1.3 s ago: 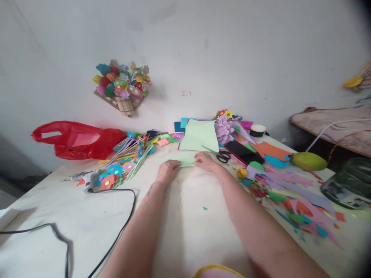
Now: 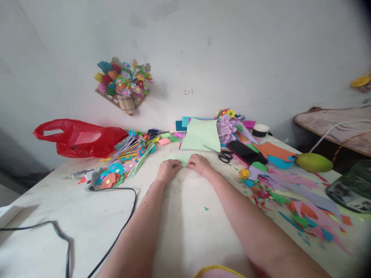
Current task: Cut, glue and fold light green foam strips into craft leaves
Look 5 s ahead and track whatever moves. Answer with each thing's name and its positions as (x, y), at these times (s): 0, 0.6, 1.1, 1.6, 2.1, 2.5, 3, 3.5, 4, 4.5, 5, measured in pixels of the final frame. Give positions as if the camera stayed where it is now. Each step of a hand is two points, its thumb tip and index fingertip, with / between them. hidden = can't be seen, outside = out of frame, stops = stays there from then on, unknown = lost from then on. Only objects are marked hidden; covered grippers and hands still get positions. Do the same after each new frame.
left hand: (180, 167)/(182, 167) (179, 166)/(179, 167) (178, 165)/(178, 166) (178, 165)/(177, 167) (179, 165)/(175, 167) (180, 165)/(174, 168) (180, 165)/(174, 168) (180, 165)/(174, 168) (180, 165)/(173, 168) (180, 166)/(184, 157) (182, 168)/(192, 166)
right hand: (188, 166)/(188, 167) (188, 164)/(189, 166) (187, 164)/(190, 165) (185, 164)/(190, 166) (185, 164)/(191, 166) (183, 163)/(190, 165) (187, 164)/(192, 166) (195, 164)/(199, 165) (199, 163)/(204, 165) (201, 163)/(205, 164) (201, 163)/(205, 162)

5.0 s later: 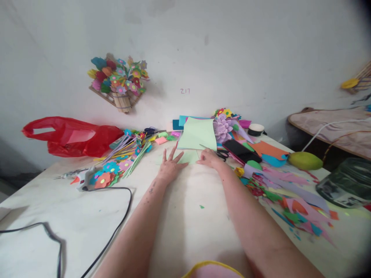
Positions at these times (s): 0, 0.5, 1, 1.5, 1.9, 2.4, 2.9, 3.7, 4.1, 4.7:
light green foam strip: (183, 158) (183, 157) (174, 160) (171, 160) stops
left hand: (178, 167)/(188, 165) (180, 167)/(188, 165) (170, 166)/(170, 161) (165, 165)/(164, 167) (165, 166)/(163, 167) (165, 166)/(162, 168) (162, 165)/(158, 168) (162, 165)/(156, 169) (158, 163)/(154, 157) (163, 165)/(159, 156)
right hand: (198, 162)/(202, 161) (193, 150)/(192, 151) (183, 161)/(182, 161) (176, 165)/(178, 165) (170, 164)/(177, 164) (171, 164)/(179, 163) (169, 163)/(180, 160) stops

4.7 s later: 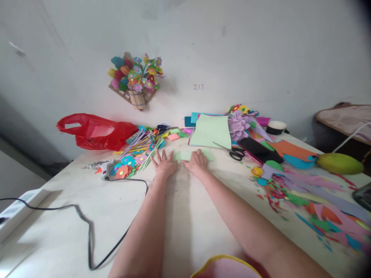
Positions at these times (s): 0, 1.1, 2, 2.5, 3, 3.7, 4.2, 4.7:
light green foam strip: (184, 155) (183, 156) (177, 157) (188, 155) (191, 155) stops
left hand: (176, 160)/(172, 152) (169, 163)/(168, 154) (199, 165)/(192, 157) (194, 158)/(178, 153) (184, 159)/(177, 152) (175, 159)/(174, 150) (185, 155)/(186, 154) (184, 155)/(184, 155)
right hand: (183, 160)/(192, 155) (196, 161)/(196, 159) (200, 159)/(196, 154) (207, 156)/(203, 151) (209, 157)/(205, 153) (215, 154)/(210, 152) (207, 157)/(205, 159) (203, 159)/(203, 162)

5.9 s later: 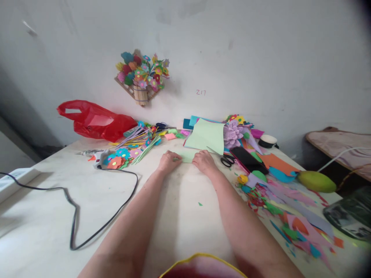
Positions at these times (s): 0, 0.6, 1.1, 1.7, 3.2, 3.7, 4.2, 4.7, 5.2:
right hand: (193, 161)/(194, 164) (192, 162)/(193, 164) (191, 161)/(192, 163) (190, 161)/(191, 163) (188, 161)/(190, 161) (187, 160)/(192, 162) (187, 161)/(192, 163) (187, 160)/(194, 163) (185, 159)/(194, 158)

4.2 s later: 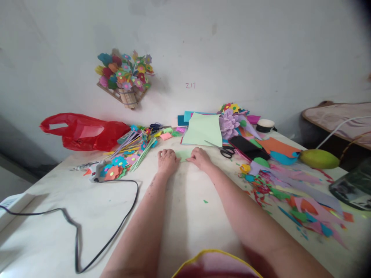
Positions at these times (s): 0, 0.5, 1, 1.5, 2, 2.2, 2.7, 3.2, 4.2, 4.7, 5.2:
left hand: (179, 158)/(176, 160) (179, 158)/(175, 161) (181, 159)/(177, 158) (181, 160)/(177, 158) (181, 159)/(176, 159) (181, 159)/(175, 159) (181, 159)/(186, 155) (185, 164)/(193, 160) (203, 167)/(193, 158) (199, 168)/(187, 167) (180, 159)/(180, 157)
right hand: (187, 159)/(192, 160) (186, 158)/(194, 159) (184, 157)/(194, 155) (192, 159)/(194, 160) (191, 159)/(193, 161) (194, 159)/(197, 160) (197, 159)/(200, 160) (196, 159)/(200, 159) (198, 159)/(200, 158) (198, 157)/(199, 155) (187, 159)/(186, 160)

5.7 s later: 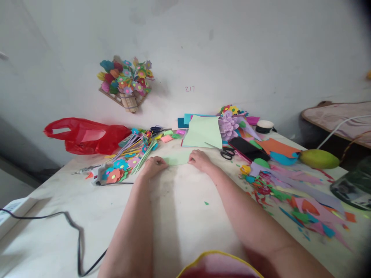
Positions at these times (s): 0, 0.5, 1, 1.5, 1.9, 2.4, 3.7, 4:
left hand: (167, 165)/(165, 165) (179, 164)/(177, 164) (174, 165)/(172, 165) (171, 165)/(170, 166) (172, 164)/(171, 166) (171, 165)/(170, 166) (175, 164)/(173, 165) (175, 164)/(172, 166)
right hand: (189, 162)/(190, 162) (190, 162)/(189, 161) (184, 163)/(184, 164) (183, 163)/(185, 164) (182, 162)/(185, 164) (181, 162)/(185, 164) stops

